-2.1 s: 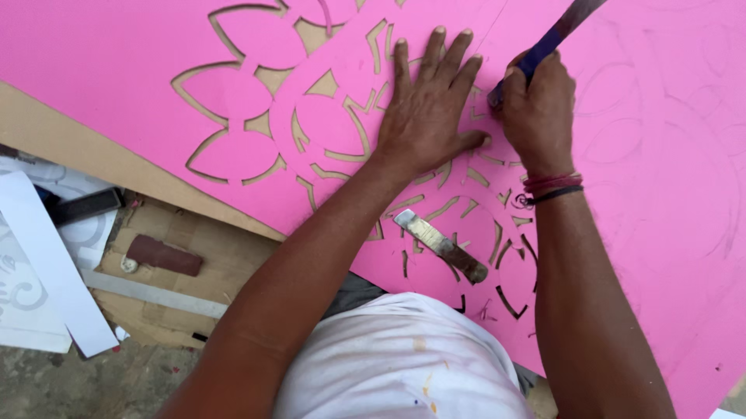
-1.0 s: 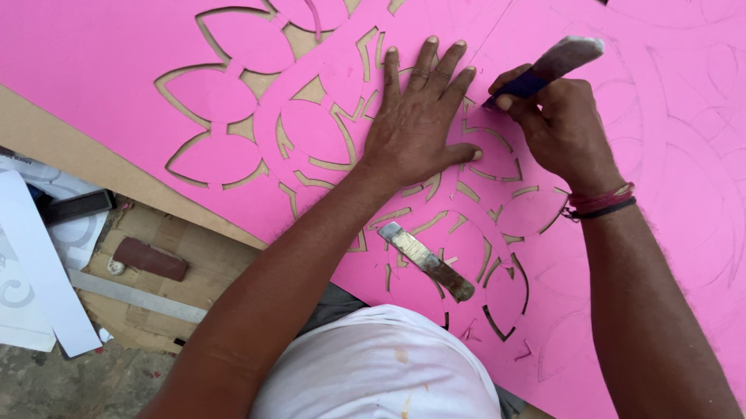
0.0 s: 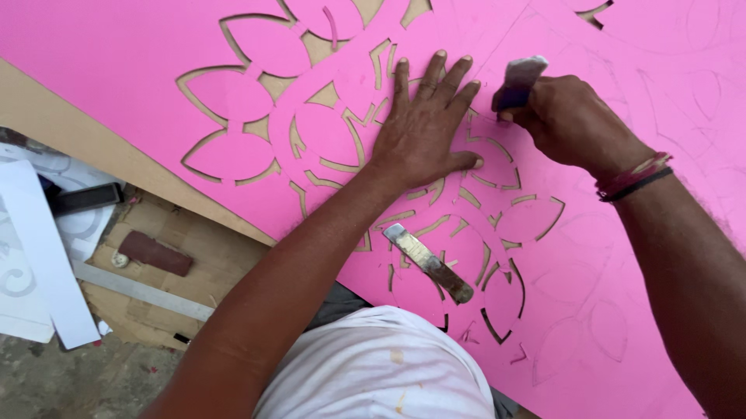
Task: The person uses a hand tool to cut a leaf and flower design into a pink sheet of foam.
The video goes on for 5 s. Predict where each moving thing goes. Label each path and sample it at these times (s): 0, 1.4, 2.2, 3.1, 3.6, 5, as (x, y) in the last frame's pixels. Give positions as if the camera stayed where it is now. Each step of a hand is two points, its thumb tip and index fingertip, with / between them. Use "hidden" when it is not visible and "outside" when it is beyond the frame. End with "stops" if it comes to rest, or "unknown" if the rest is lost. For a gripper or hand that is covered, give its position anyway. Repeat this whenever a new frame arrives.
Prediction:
cutting knife with blue taped grip: (518, 85) (538, 88) (496, 75) (523, 97) (626, 106) (556, 70)
left hand: (479, 169)/(473, 80) (482, 169)/(473, 80) (476, 165)/(470, 80) (476, 165)/(470, 80) (480, 171)/(471, 86) (475, 169)/(482, 113)
right hand: (513, 117)/(510, 116) (502, 113)/(496, 105) (491, 109)/(497, 113) (518, 123)/(511, 119) (568, 109)/(564, 104) (519, 94)/(526, 92)

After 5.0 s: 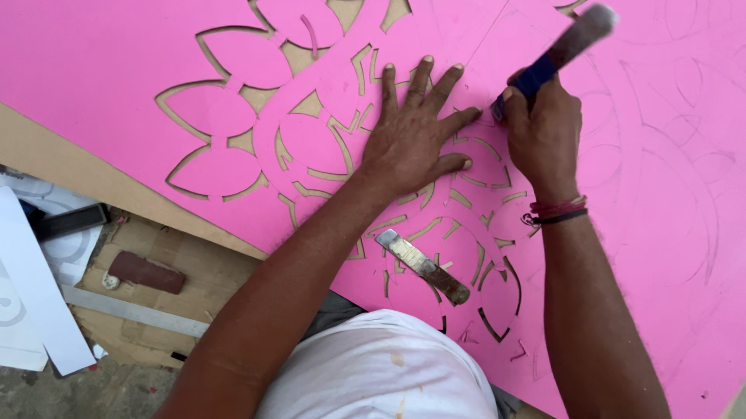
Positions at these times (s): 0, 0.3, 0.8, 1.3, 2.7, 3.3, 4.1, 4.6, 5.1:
cutting knife with blue taped grip: (548, 65) (542, 50) (540, 56) (586, 84) (561, 85) (575, 105) (594, 134) (587, 139) (583, 142)
left hand: (470, 169)/(475, 112) (472, 169)/(477, 111) (471, 170)/(476, 112) (472, 172)/(478, 112) (472, 173)/(480, 115) (476, 157)/(482, 110) (486, 125)/(487, 124) (482, 129)/(484, 127) (472, 109)/(464, 108)
right hand: (512, 91)/(518, 88) (510, 79)/(520, 83) (507, 86)/(516, 93) (538, 95)/(533, 98) (521, 108)/(517, 117) (535, 114)/(526, 117) (558, 128)/(550, 127) (553, 133)/(548, 129) (550, 133)/(544, 130)

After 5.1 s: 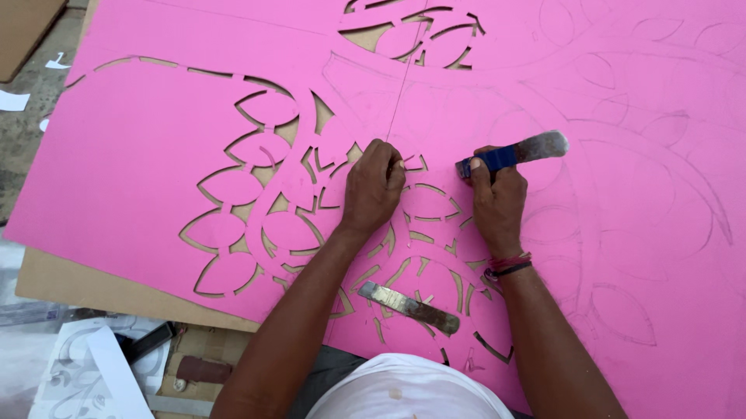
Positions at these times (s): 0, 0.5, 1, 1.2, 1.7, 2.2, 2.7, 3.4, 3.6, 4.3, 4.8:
cutting knife with blue taped grip: (512, 155) (514, 154) (517, 159) (518, 160) (508, 168) (468, 128) (469, 129) (465, 118) (463, 119) (442, 94) (435, 95)
small V-shaped pink foam scrap: (399, 164) (448, 241) (502, 325) stops
left hand: (401, 164)/(395, 165) (450, 281)/(444, 254) (419, 216)/(409, 172) (418, 215)/(411, 175) (427, 218)/(416, 174) (420, 209)/(392, 160) (421, 214)/(390, 161) (418, 213)/(388, 159) (420, 213)/(389, 158) (414, 210)/(385, 163) (416, 208)/(383, 160)
right hand: (478, 158)/(476, 157) (479, 159)/(478, 156) (479, 164)/(480, 161) (481, 163)/(481, 158) (473, 166)/(473, 160) (438, 138)/(439, 136) (438, 139)/(441, 139) (437, 135)/(440, 133) (433, 136)/(436, 135) (415, 115)/(414, 115) (409, 113)/(409, 114)

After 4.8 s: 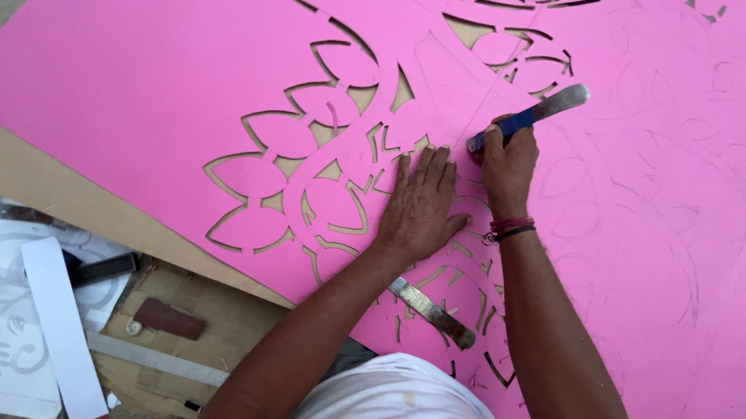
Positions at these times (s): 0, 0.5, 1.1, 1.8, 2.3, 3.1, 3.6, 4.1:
cutting knife with blue taped grip: (528, 118) (521, 114) (532, 113) (519, 100) (513, 102) (519, 109) (512, 109) (492, 88)
right hand: (493, 125)/(492, 125) (488, 127)/(491, 126) (494, 121)/(494, 121) (486, 120)/(489, 119) (482, 115)/(485, 112) (488, 122)/(484, 117) (483, 124)/(480, 118) (477, 114)/(474, 112)

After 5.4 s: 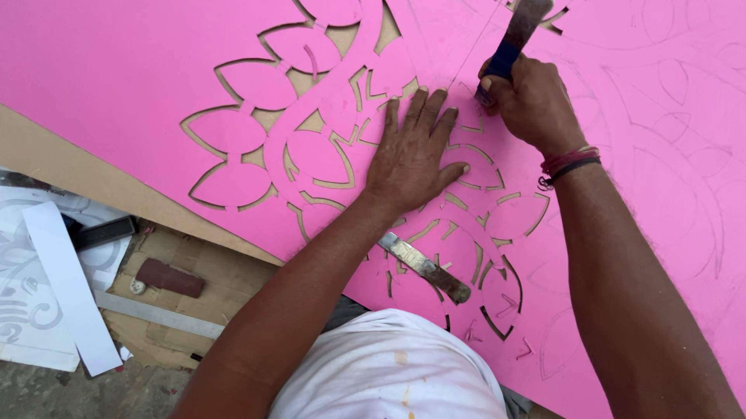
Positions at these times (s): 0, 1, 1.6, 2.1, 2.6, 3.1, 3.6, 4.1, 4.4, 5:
cutting knife with blue taped grip: (511, 47) (517, 54) (517, 41) (501, 51) (506, 44) (504, 42) (482, 41) (490, 42) (496, 44) (504, 54)
right hand: (486, 79)/(497, 91) (491, 87)/(494, 87) (482, 64)/(479, 62) (472, 71)/(471, 63) (476, 70)/(474, 64) (475, 67)/(473, 61) (476, 64)/(472, 64) (479, 65)/(479, 69) (479, 68)/(483, 79) (483, 80)/(488, 90)

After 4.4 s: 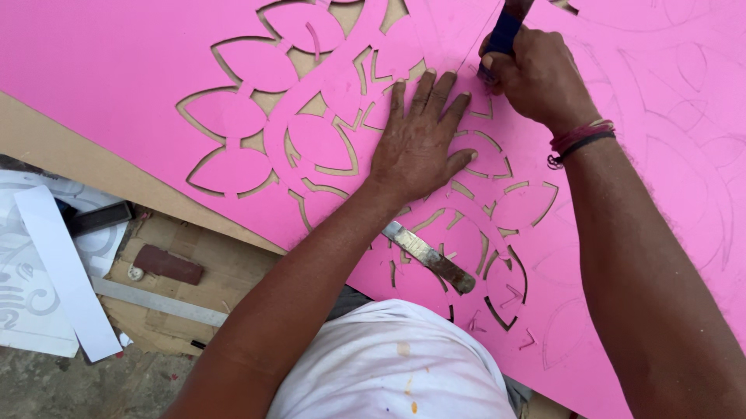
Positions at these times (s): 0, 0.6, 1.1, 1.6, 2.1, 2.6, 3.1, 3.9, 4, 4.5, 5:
cutting knife with blue taped grip: (507, 28) (515, 39) (520, 44) (530, 62) (520, 22) (499, 19) (495, 9) (514, 40) (515, 42) (500, 98) (542, 41)
right hand: (488, 54)/(493, 65) (493, 66)/(497, 77) (495, 72)/(496, 79) (500, 84)/(499, 81) (483, 50)/(483, 46) (484, 51)/(478, 47) (480, 45)/(492, 55) (495, 73)/(498, 79) (495, 78)/(501, 79) (488, 104)/(490, 94) (505, 61)/(503, 55)

